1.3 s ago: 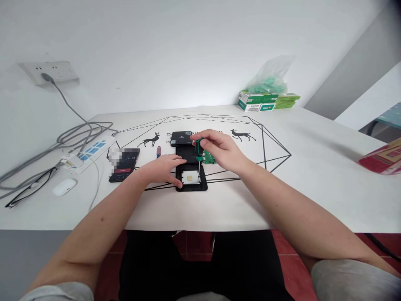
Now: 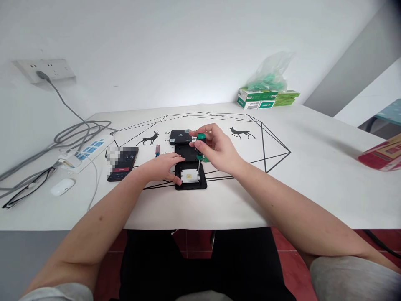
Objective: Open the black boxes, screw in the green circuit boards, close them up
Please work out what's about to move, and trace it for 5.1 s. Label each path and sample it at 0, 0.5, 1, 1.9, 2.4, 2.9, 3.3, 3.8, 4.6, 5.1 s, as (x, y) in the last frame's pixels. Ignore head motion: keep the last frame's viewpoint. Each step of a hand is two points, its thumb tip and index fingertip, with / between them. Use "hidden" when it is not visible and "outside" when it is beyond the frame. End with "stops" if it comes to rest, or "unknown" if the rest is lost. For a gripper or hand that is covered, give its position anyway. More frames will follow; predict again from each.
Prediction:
green and black screwdriver: (200, 152) (198, 152) (200, 151) (202, 151) (198, 151) (200, 145) (198, 142) (214, 132) (247, 135) (243, 145)
right hand: (195, 142)/(197, 135) (201, 139)/(196, 138) (200, 141)/(196, 135) (197, 140)/(198, 135) (203, 139)/(192, 136) (198, 138)/(202, 127) (198, 137)/(207, 127) (212, 127)/(212, 120) (247, 126)/(252, 123) (240, 138)/(244, 136)

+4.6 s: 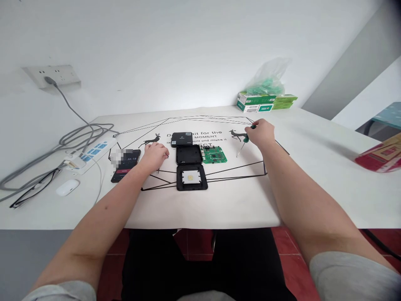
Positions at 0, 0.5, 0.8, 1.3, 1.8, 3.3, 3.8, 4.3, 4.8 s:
green and black screwdriver: (247, 138) (243, 147) (243, 148) (243, 149) (242, 145) stops
silver metal plate with yellow pad: (191, 176) (191, 176) (191, 176) (191, 176) (191, 176) (217, 176) stops
green circuit board: (214, 155) (214, 155) (214, 155) (214, 155) (214, 155) (213, 155) (213, 154) (211, 140) (187, 154)
left hand: (167, 155)/(168, 158) (166, 155)/(167, 159) (165, 155)/(167, 159) (164, 152)/(168, 154) (185, 180)/(186, 165) (187, 178)/(186, 176) (187, 181)/(185, 177) (178, 161)/(178, 154) (181, 162)/(179, 161)
right hand: (247, 129)/(251, 126) (240, 141)/(243, 139) (239, 141)/(242, 139) (237, 141)/(243, 136) (190, 181)/(190, 175) (215, 167)/(216, 163) (216, 164)/(216, 165) (211, 142)/(214, 142) (191, 159)/(190, 162)

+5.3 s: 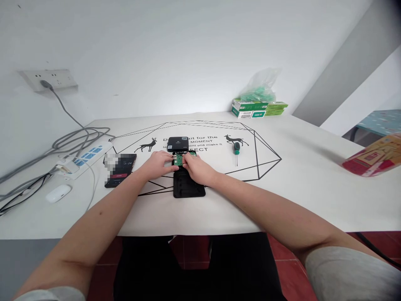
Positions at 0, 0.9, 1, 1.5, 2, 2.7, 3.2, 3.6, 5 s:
silver metal plate with yellow pad: (212, 180) (212, 180) (212, 180) (212, 180) (211, 180) (209, 178) (198, 174) (187, 183) (189, 184)
left hand: (178, 168)/(176, 166) (177, 166)/(169, 168) (177, 166)/(169, 168) (177, 167)/(177, 165) (177, 169)/(177, 164) (179, 189)/(184, 166) (179, 188)/(184, 167) (174, 176)/(182, 165) (160, 160)/(166, 161)
right hand: (186, 163)/(183, 166) (187, 165)/(197, 162) (188, 166)/(197, 162) (191, 165)/(195, 164) (214, 189)/(214, 176) (216, 186)/(212, 176) (199, 182)/(199, 174) (187, 192)/(192, 185) (223, 146)/(226, 145)

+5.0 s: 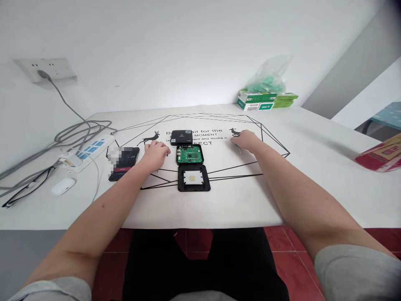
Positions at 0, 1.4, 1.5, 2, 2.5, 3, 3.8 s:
green and black screwdriver: (241, 147) (189, 151) (191, 150) (199, 143) stops
left hand: (163, 153)/(169, 155) (163, 154)/(169, 154) (162, 154)/(169, 154) (173, 155)/(175, 157) (175, 156)/(170, 158) (178, 156)/(170, 160) (180, 158)/(173, 162)
right hand: (227, 139)/(231, 139) (191, 155)/(189, 148) (192, 153)/(191, 146) (198, 145)/(199, 140) (199, 143)/(200, 137) (200, 141)/(204, 136) (201, 142)/(203, 135)

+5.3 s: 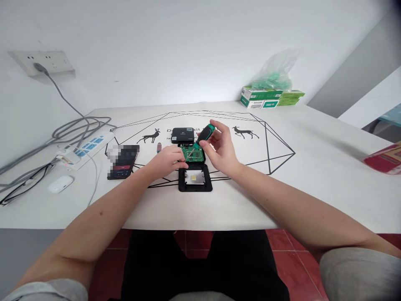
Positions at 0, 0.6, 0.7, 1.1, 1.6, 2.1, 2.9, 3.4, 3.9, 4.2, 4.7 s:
green and black screwdriver: (201, 139) (190, 146) (187, 146) (186, 147) (190, 147) (192, 148) (196, 146) (194, 148) (196, 146) (199, 147) (194, 148)
left hand: (189, 164)/(181, 167) (183, 169)/(186, 174) (182, 169)/(186, 174) (181, 169)/(183, 175) (181, 170)/(183, 175) (182, 165)/(183, 171) (181, 164)/(185, 159) (162, 153)/(172, 149) (160, 154)/(167, 151) (159, 154)/(168, 152) (162, 152)/(167, 153)
right hand: (201, 143)/(208, 122) (191, 148)/(184, 124) (189, 148)/(182, 125) (186, 150)/(181, 129) (186, 151)/(185, 129) (190, 150)/(187, 130) (194, 148)/(202, 137) (196, 149)/(193, 134) (197, 144)/(201, 135) (194, 147)/(204, 137) (198, 148)/(193, 134)

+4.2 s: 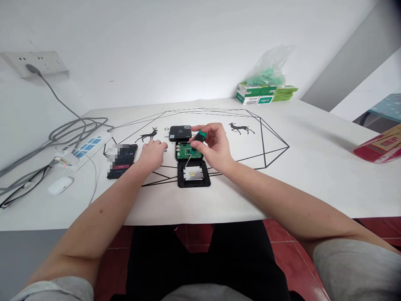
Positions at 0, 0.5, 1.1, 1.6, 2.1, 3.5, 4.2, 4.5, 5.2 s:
left hand: (158, 152)/(166, 150) (161, 151)/(166, 152) (165, 149)/(166, 152) (166, 149)/(169, 153) (170, 149)/(172, 152) (185, 154)/(179, 160) (183, 154)/(176, 159) (183, 154)/(176, 159) (180, 149)/(178, 157)
right hand: (191, 144)/(201, 133) (196, 144)/(190, 130) (193, 142)/(199, 134) (198, 142)/(191, 133) (191, 145)/(193, 133) (191, 145)/(193, 131) (200, 139)/(210, 123) stops

